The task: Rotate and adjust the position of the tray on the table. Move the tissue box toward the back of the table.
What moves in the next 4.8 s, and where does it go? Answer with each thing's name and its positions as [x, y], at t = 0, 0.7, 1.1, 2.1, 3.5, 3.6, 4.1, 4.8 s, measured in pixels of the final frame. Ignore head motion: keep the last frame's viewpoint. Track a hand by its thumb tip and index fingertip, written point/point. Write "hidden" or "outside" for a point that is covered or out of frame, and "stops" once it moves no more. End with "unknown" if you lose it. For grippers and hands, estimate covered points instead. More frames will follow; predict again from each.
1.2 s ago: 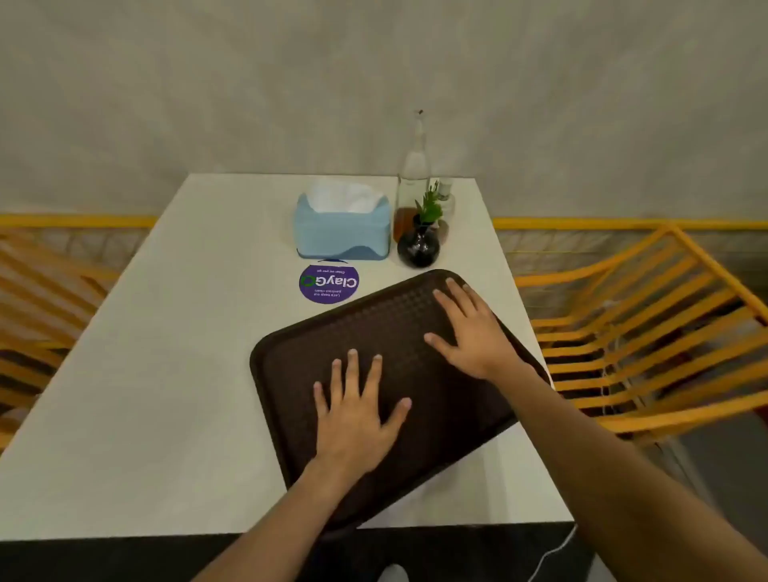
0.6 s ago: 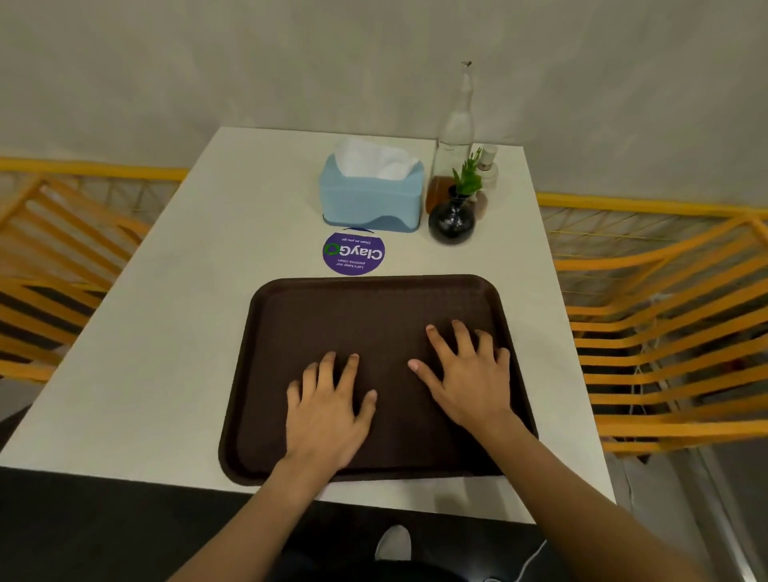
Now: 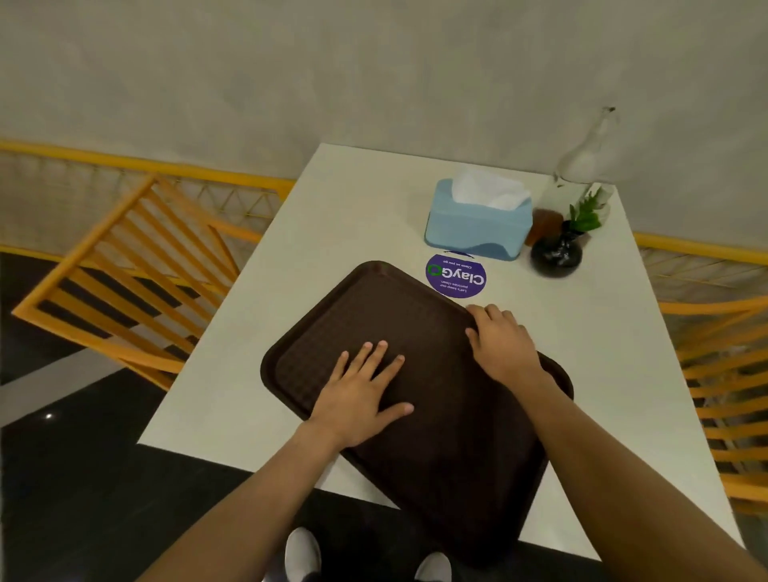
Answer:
dark brown plastic tray: [418, 390] [339, 352] [325, 334] [309, 325] [310, 322] [309, 322] [310, 302] [310, 302]
left hand: [411, 402]/[401, 351] [288, 367]/[276, 330] [256, 316]/[244, 289] [238, 312]/[234, 280] [233, 308]/[234, 277] [235, 310]/[235, 278] [274, 295]/[271, 256] [445, 241]/[409, 194]
right hand: [469, 329]/[471, 307] [419, 334]/[425, 314] [391, 341]/[419, 313] [359, 347]/[400, 321] [360, 347]/[401, 317] [360, 346]/[401, 317] [383, 329]/[418, 314] [487, 234]/[537, 212]

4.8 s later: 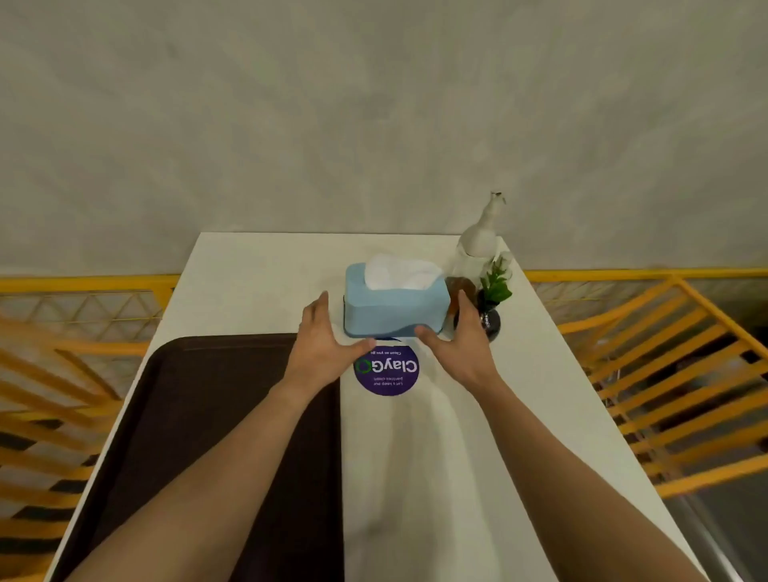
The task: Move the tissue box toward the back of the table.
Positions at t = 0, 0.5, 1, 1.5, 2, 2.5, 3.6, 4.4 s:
light blue tissue box: [396, 300] [398, 297] [392, 291] [319, 276] [223, 259] [218, 240] [234, 229] [237, 230]
left hand: [376, 343]/[324, 294] [391, 322]/[362, 288] [384, 314]/[355, 279] [307, 301]/[276, 262] [197, 283]/[173, 240] [197, 258]/[172, 223] [215, 242]/[197, 216] [218, 245]/[201, 223]
right hand: [416, 326]/[457, 291] [418, 323]/[446, 292] [409, 318]/[440, 284] [340, 303]/[367, 264] [237, 286]/[274, 248] [231, 258]/[264, 227] [246, 240]/[273, 217] [250, 237]/[275, 218]

